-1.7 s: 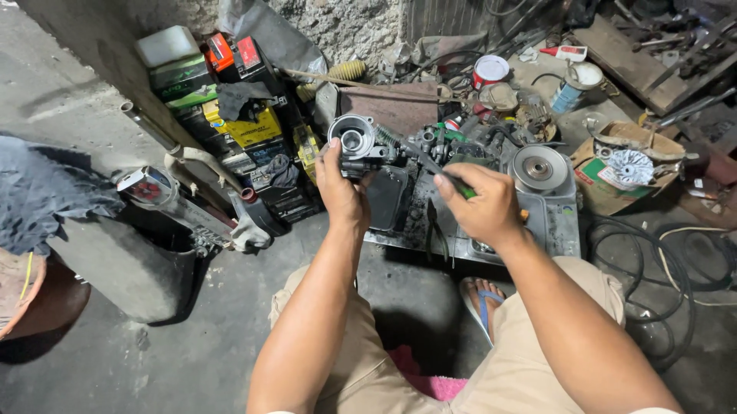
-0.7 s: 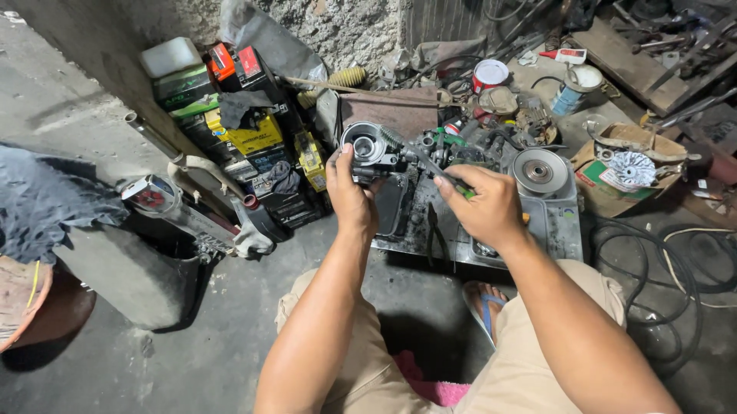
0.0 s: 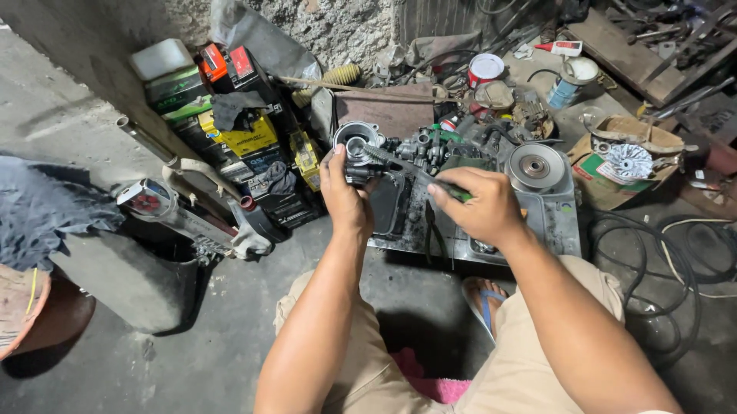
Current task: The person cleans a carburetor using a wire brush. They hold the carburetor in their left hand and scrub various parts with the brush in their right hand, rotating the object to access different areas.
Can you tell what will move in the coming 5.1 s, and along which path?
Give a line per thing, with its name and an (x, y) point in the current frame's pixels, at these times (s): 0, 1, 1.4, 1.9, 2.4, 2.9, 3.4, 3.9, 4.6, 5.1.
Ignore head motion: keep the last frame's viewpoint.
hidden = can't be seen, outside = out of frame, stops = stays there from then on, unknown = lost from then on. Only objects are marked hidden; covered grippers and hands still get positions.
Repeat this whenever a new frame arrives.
green-handled wire brush: (417, 175) (431, 171) (442, 167) (434, 171) (438, 170) (428, 172) (428, 165) (425, 177) (424, 176) (428, 172)

